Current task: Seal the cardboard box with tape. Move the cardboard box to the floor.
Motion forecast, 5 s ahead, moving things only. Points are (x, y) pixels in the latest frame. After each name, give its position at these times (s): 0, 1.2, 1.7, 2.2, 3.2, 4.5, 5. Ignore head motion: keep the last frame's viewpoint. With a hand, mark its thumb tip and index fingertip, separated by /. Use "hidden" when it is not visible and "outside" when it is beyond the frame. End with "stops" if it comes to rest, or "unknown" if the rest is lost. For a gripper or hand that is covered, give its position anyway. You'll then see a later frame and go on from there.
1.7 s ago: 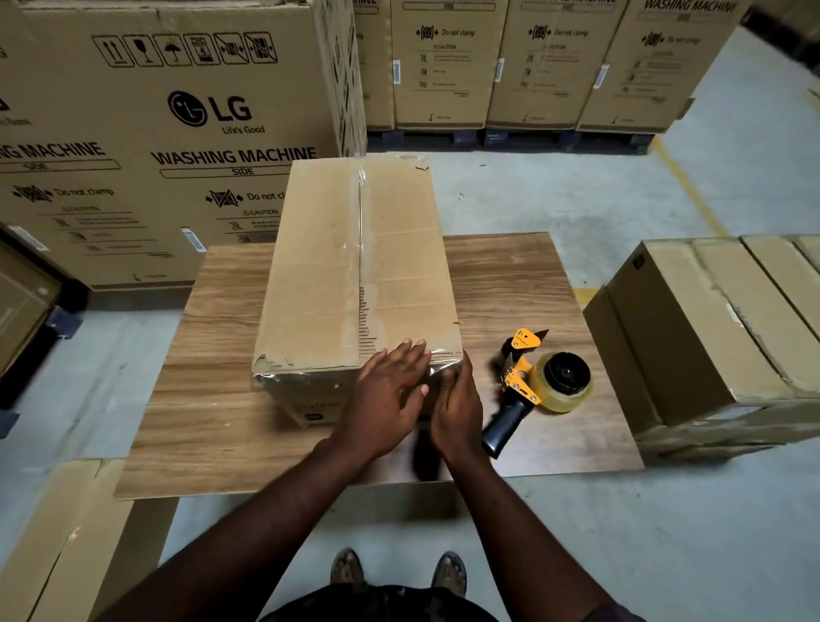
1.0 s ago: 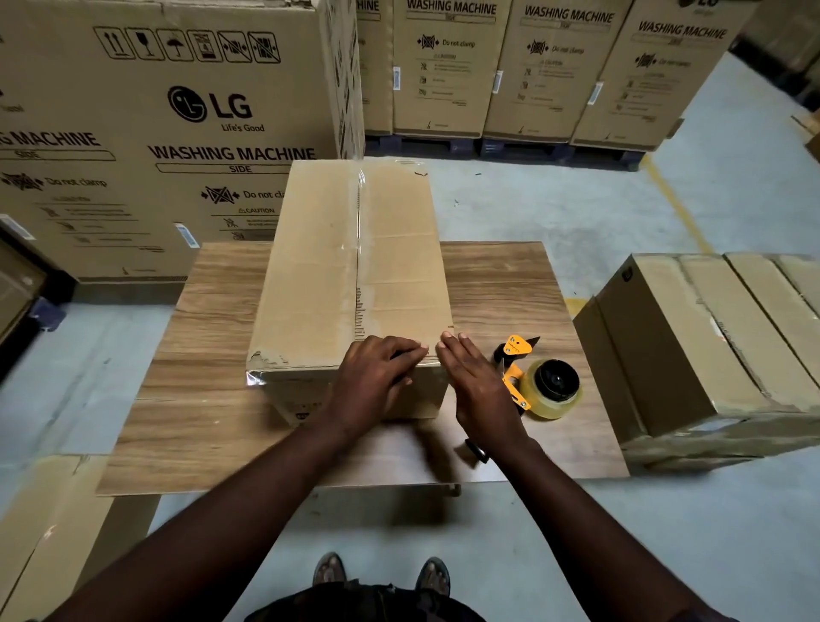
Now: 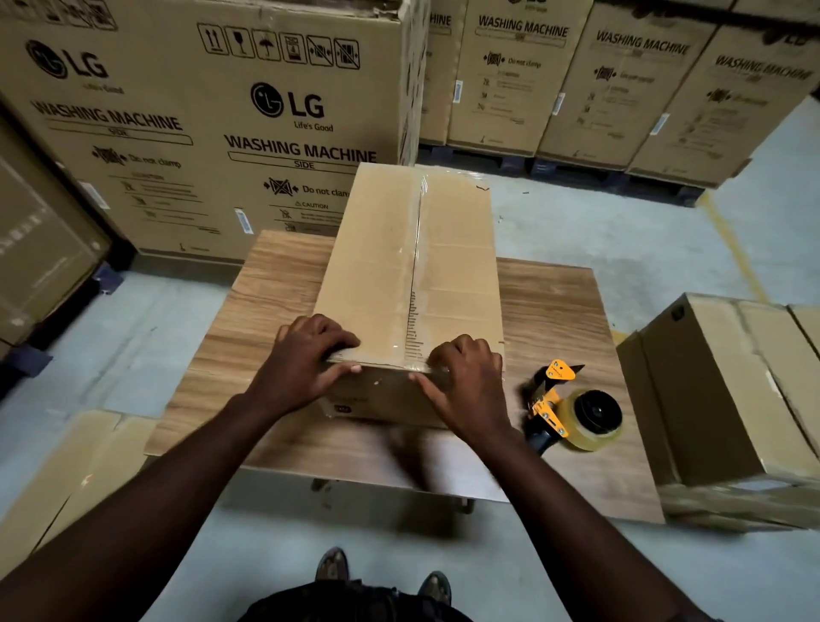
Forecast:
taped cardboard box with barcode marks: (413, 276) (402, 279) (406, 279) (407, 278) (413, 306) (524, 276) (722, 366)
left hand: (359, 367)/(356, 342) (317, 380)/(306, 366) (330, 402)/(311, 350) (304, 363)/(304, 336) (345, 333)/(329, 311) (463, 201)/(468, 202) (647, 291)/(650, 284)
right hand: (416, 375)/(433, 364) (300, 355)/(322, 347) (318, 372)/(326, 344) (342, 365)/(341, 340) (467, 308)/(480, 319) (605, 217)/(594, 237) outside/(814, 313)

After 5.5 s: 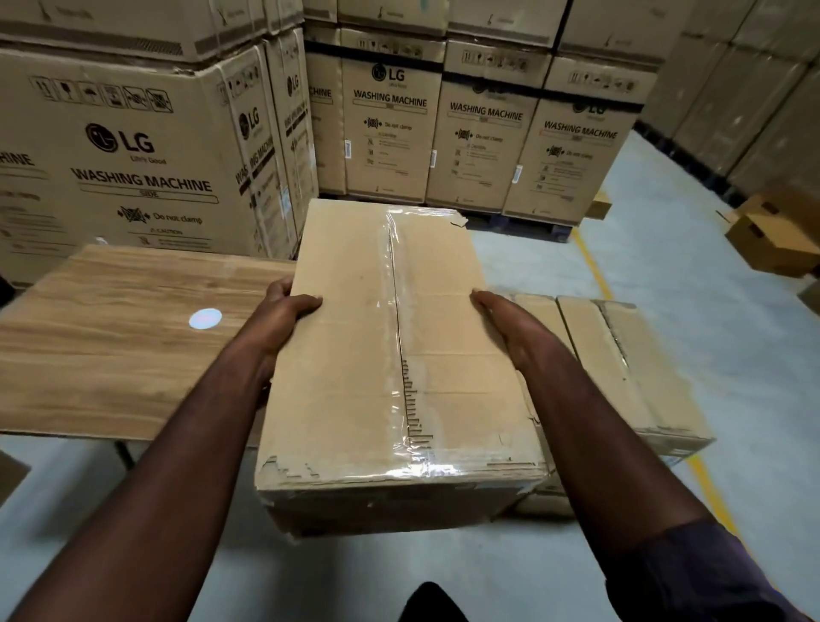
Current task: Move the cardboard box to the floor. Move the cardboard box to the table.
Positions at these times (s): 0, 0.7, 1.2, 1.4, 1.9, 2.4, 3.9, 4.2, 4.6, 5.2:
taped cardboard box with barcode marks: (398, 353) (550, 319) (563, 311) (561, 310) (572, 304) (574, 308) (352, 428) hidden hidden hidden
left hand: (319, 301)/(308, 283) (490, 287)/(485, 274) (508, 293)/(501, 280) (509, 291)/(508, 277) (524, 286)/(521, 274) (524, 301)/(518, 293) outside outside outside outside
right hand: (466, 294)/(460, 304) (586, 304)/(577, 311) (596, 303)/(588, 306) (593, 305)/(585, 307) (608, 306)/(600, 307) (611, 308)/(605, 314) outside outside outside outside

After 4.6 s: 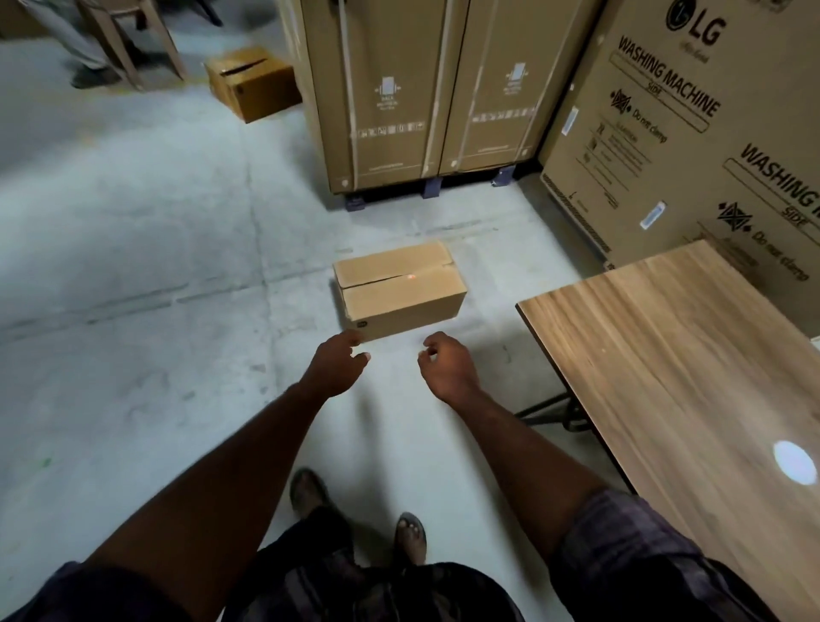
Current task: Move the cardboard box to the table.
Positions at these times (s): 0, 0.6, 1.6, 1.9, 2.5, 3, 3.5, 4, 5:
cardboard box with orange sticker: (400, 289) (400, 289) (400, 289) (400, 289) (406, 285) (422, 245) (447, 191) (473, 190) (730, 397)
left hand: (366, 357)/(361, 341) (319, 218)/(324, 218) (391, 205)/(390, 209) (392, 246)/(391, 242) (395, 256)/(396, 254) (413, 199)/(414, 203) (433, 127)/(435, 134) (452, 111)/(453, 122) (758, 302)/(734, 307)
right hand: (424, 354)/(426, 347) (372, 246)/(375, 243) (417, 242)/(423, 250) (414, 278)/(419, 295) (407, 285)/(411, 295) (441, 248)/(448, 256) (484, 184)/(485, 193) (518, 181)/(518, 197) outside

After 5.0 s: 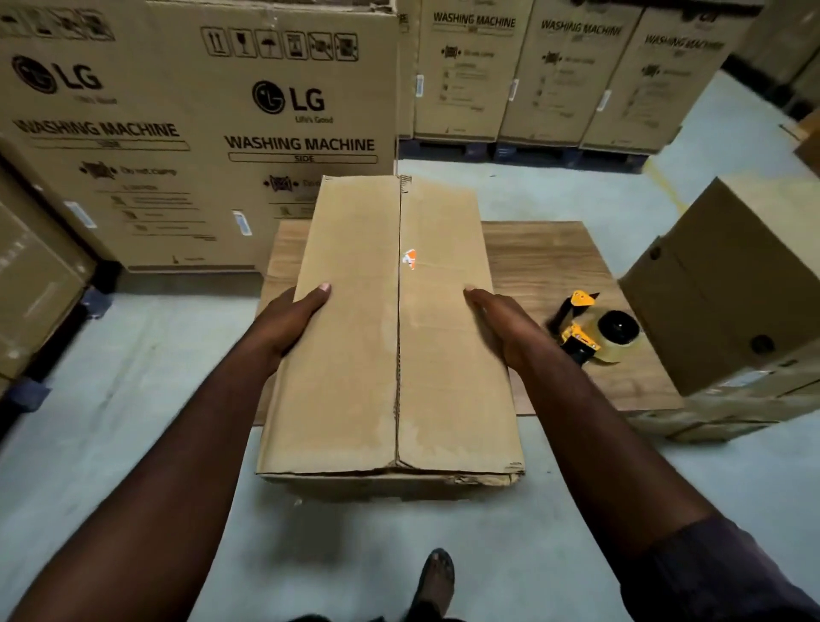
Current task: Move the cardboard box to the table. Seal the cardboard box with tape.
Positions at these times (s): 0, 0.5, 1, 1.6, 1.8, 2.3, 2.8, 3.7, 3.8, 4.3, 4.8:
cardboard box with orange sticker: (397, 327) (455, 282) (455, 272) (427, 256) (414, 253) (410, 256) (424, 239) (439, 237) (442, 239) (488, 262) (495, 275)
orange and black tape dispenser: (592, 333) (592, 333) (592, 333) (592, 333) (592, 333) (592, 333) (592, 333) (594, 328) (597, 328) (669, 162) (502, 176)
left hand: (330, 281)/(330, 287) (404, 237)/(400, 243) (417, 270)/(398, 250) (375, 283)/(370, 268) (346, 250)/(344, 243) (362, 269)/(349, 255) (351, 223)/(356, 205) (382, 209)/(382, 190) (385, 214)/(386, 195) (428, 228)/(421, 212) (477, 186)/(483, 193)
right hand: (464, 291)/(458, 301) (510, 255)/(506, 267) (497, 254)/(500, 226) (450, 258)/(468, 242) (412, 260)/(441, 242) (492, 188)/(521, 186) (530, 219)/(564, 227) (559, 341)/(562, 353) (563, 338)/(571, 347) (634, 196)/(640, 207) (515, 199)/(524, 207)

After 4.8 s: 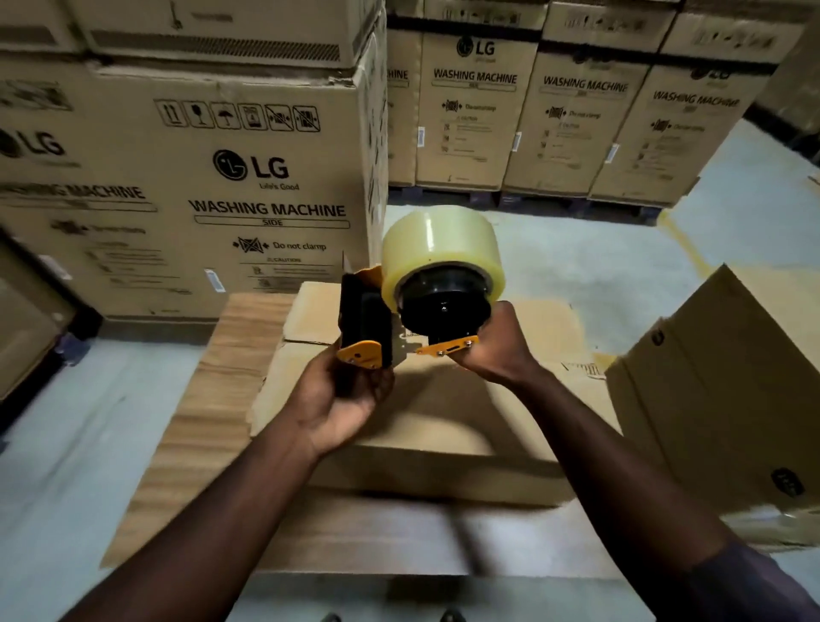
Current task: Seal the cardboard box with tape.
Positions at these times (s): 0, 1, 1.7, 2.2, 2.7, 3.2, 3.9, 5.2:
cardboard box with orange sticker: (436, 398) (436, 398) (436, 391) (427, 394) (434, 392) (441, 388) (433, 387) (419, 383)
orange and black tape dispenser: (423, 301) (340, 306) (342, 312) (351, 310) (403, 327) (478, 334) (544, 335) (604, 340)
left hand: (370, 331)/(382, 335) (257, 328)/(267, 334) (285, 357)/(287, 367) (278, 351)/(282, 324) (346, 372)/(343, 334) (345, 370)/(338, 335) (438, 387)/(423, 349) (592, 401)/(570, 372)
right hand: (437, 331)/(452, 337) (381, 326)/(396, 320) (371, 336)/(389, 332) (383, 339)/(403, 337) (432, 352)/(447, 346) (509, 354)/(519, 350) (577, 361)/(603, 359) (649, 370)/(682, 374)

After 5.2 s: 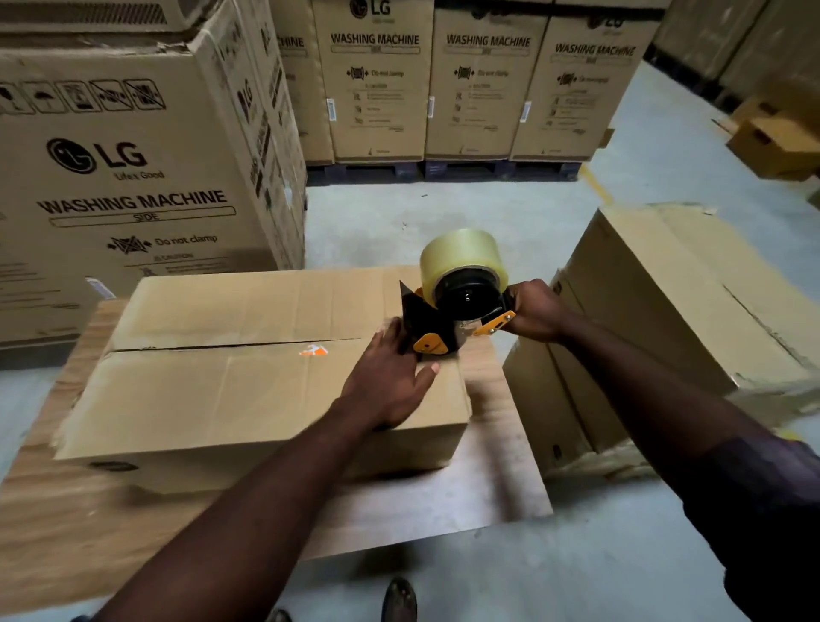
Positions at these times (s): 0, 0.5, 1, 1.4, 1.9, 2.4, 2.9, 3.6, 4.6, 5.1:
orange and black tape dispenser: (459, 299) (505, 304) (498, 309) (506, 340) (500, 384) stops
left hand: (434, 361)/(423, 335) (434, 361)/(419, 320) (433, 361)/(418, 320) (432, 361)/(419, 319) (432, 362)/(417, 319) (431, 361)/(417, 319) (419, 364)/(418, 319) (237, 365)/(241, 328) (126, 369)/(98, 334) (155, 301)/(157, 292)
right hand: (491, 322)/(517, 322) (531, 319)/(559, 320) (525, 329)/(546, 327) (510, 386)/(519, 387) (463, 414)/(468, 439) (426, 307)/(435, 310) (411, 321)/(440, 307) (260, 362)/(289, 328) (163, 355)/(223, 321) (57, 413)/(104, 340)

